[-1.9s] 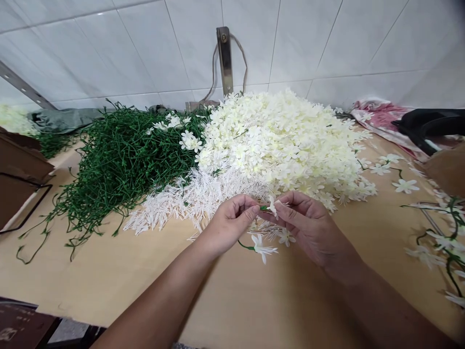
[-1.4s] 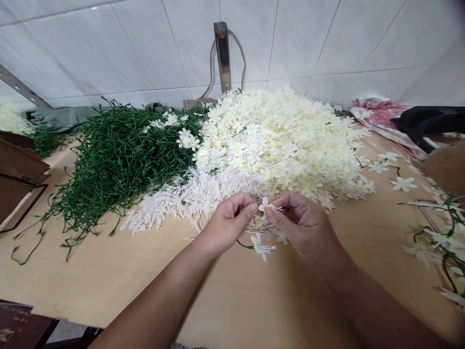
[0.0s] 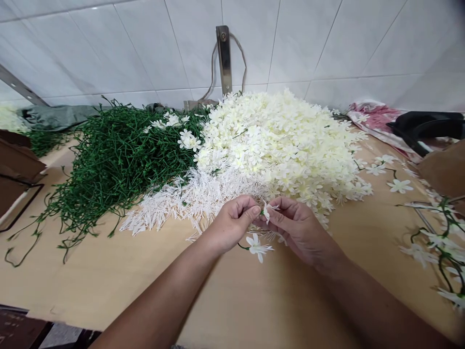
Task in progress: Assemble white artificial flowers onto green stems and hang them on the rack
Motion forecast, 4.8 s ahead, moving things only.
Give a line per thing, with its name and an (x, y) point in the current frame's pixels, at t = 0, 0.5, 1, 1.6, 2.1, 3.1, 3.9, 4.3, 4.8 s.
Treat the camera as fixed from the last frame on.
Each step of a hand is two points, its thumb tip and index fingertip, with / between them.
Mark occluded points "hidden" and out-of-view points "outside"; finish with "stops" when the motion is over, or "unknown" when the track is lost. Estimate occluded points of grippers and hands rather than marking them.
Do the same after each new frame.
green stem with white blossom: (248, 245) (248, 243) (262, 216) outside outside hidden hidden hidden hidden
white flower with stamen: (266, 212) (262, 214) (305, 212) hidden hidden hidden hidden hidden hidden
small white flower head: hidden hidden hidden hidden hidden (341, 184) (291, 221) (294, 230) (267, 197)
left hand: (270, 208)/(260, 218) (269, 210)/(255, 220) (266, 201)/(261, 218) (258, 205)/(251, 219) (256, 207)/(248, 220) (254, 203)/(251, 217) (286, 228)/(290, 217) (280, 221)/(283, 224) (264, 203)/(264, 193)
right hand: (266, 210)/(270, 214) (260, 213)/(266, 218) (308, 215)/(314, 214) outside (306, 230)/(300, 228) (339, 183)/(338, 172) (293, 225)/(292, 196) (319, 239)/(297, 224) (392, 258)/(377, 259)

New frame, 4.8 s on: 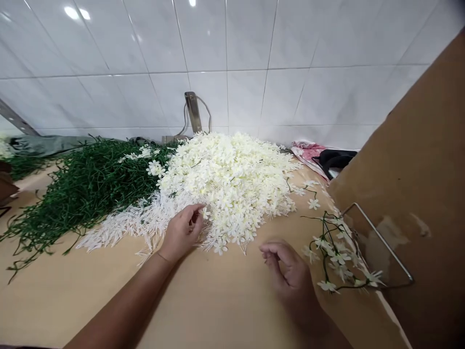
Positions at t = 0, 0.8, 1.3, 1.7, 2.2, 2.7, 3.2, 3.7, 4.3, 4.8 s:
small white flower head: (206, 213) (191, 239) (189, 234) (196, 233) stops
green sprig with white flowers: (312, 195) (312, 195) (312, 195) (311, 188) (309, 180) (291, 233) stops
left hand: (201, 218)/(204, 210) (188, 236)/(188, 230) (186, 233)/(186, 232) (192, 236)/(194, 235) (195, 236)/(199, 235) (193, 239)/(194, 236) (194, 239)/(194, 236) (194, 240)/(196, 240) (193, 239)/(196, 239) (193, 237)/(197, 234)
right hand: (269, 253)/(260, 255) (266, 281)/(259, 281) (249, 237)/(244, 237) unknown

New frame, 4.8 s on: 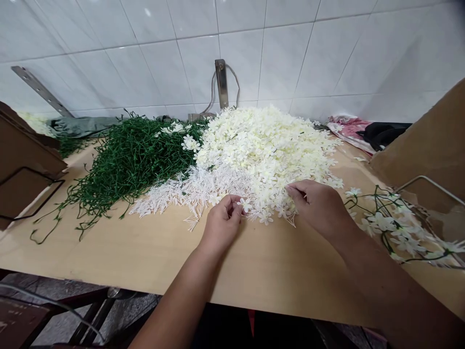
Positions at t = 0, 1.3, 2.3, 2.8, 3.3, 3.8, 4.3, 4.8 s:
small white flower head: (245, 205) (248, 206) (254, 212) (251, 214) (256, 214) stops
white plastic stamen: (288, 188) (251, 202) (260, 207) stops
thin green stem: hidden hidden hidden hidden hidden hidden (150, 177) (187, 162)
left hand: (241, 206)/(242, 204) (248, 212)/(250, 210) (253, 209)/(251, 210) (253, 211)/(249, 214) (143, 196)/(143, 202) (148, 186)/(144, 186) (154, 179)/(152, 181) (175, 156)/(174, 160)
right hand: (291, 190)/(287, 197) (255, 206)/(253, 211) (253, 212)/(257, 211) unknown

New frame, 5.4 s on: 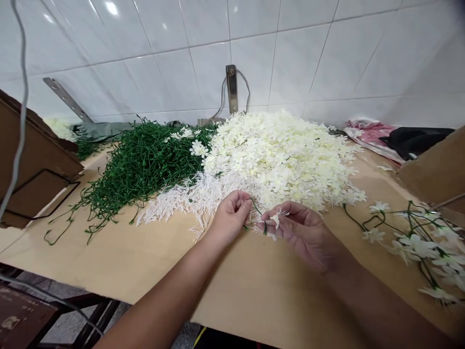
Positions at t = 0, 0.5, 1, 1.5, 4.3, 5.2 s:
small white flower head: (275, 219) (278, 215) (277, 213) (277, 212) (264, 224) (271, 220)
white plastic stamen: (281, 213) (284, 211) (283, 210) (283, 208) (274, 224) (277, 218)
thin green stem: (256, 210) (272, 231) (256, 234) (255, 228) hidden (248, 241)
left hand: (256, 200)/(251, 203) (267, 220)/(274, 217) (265, 217)/(267, 222) (260, 215)/(263, 222) unknown
right hand: (280, 217)/(282, 217) (282, 214)/(287, 214) (280, 211)/(286, 212) (280, 210)/(287, 210) (259, 235)/(266, 226) (274, 222)/(272, 218)

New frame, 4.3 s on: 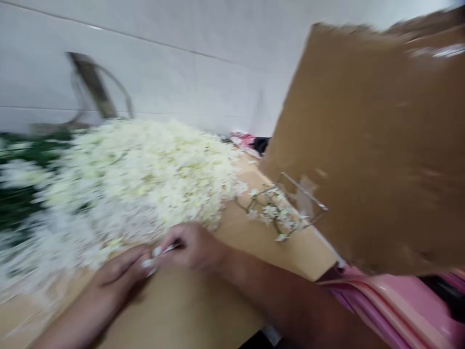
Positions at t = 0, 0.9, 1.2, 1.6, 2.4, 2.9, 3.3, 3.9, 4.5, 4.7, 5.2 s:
small white flower head: (154, 256) (154, 251) (151, 253) (150, 264) (138, 286) (95, 283) (107, 269) (136, 243) (125, 246) (131, 246) (133, 245)
white plastic stamen: (169, 249) (162, 245) (159, 246) (160, 253) (152, 274) hidden hidden hidden hidden hidden hidden
thin green stem: hidden (88, 316) (92, 317) (93, 325) outside outside outside stops
right hand: (146, 275)/(160, 257) (155, 253)/(158, 247) (149, 257)/(161, 250) (148, 270)/(166, 259) (142, 284)/(149, 275) (129, 246)/(126, 253) (149, 230)/(145, 231) (149, 238)/(145, 244) (145, 245)/(140, 252) stops

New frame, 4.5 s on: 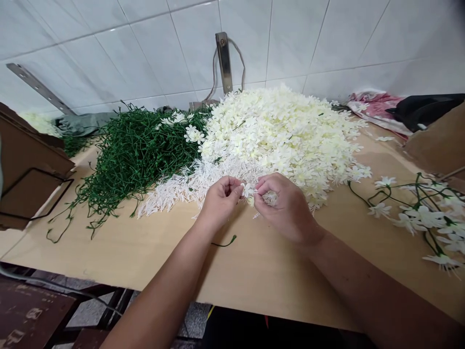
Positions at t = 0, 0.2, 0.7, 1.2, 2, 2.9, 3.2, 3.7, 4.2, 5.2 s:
small white flower head: (247, 191) (250, 192) (251, 192) (252, 193) (251, 194) (252, 191) (253, 189) (257, 194) (259, 190) (260, 194)
thin green stem: (221, 244) (221, 244) (221, 244) (221, 244) (221, 244) (221, 244) (221, 244) (221, 244) (226, 215) (234, 202)
left hand: (246, 188)/(243, 190) (249, 190)/(247, 191) (249, 192)/(248, 193) (249, 191)/(247, 193) (250, 189)/(247, 191) (253, 191)/(249, 185) (254, 193)/(250, 187) (235, 204)/(236, 203) (229, 232)/(228, 235) (223, 218)/(231, 221)
right hand: (261, 196)/(260, 199) (261, 196)/(260, 200) (260, 194)/(259, 199) (259, 196)/(260, 200) (259, 194)/(259, 197) (256, 194)/(260, 195) (255, 194)/(259, 196) (254, 191)/(261, 193) (255, 192)/(255, 185) (258, 194)/(260, 194)

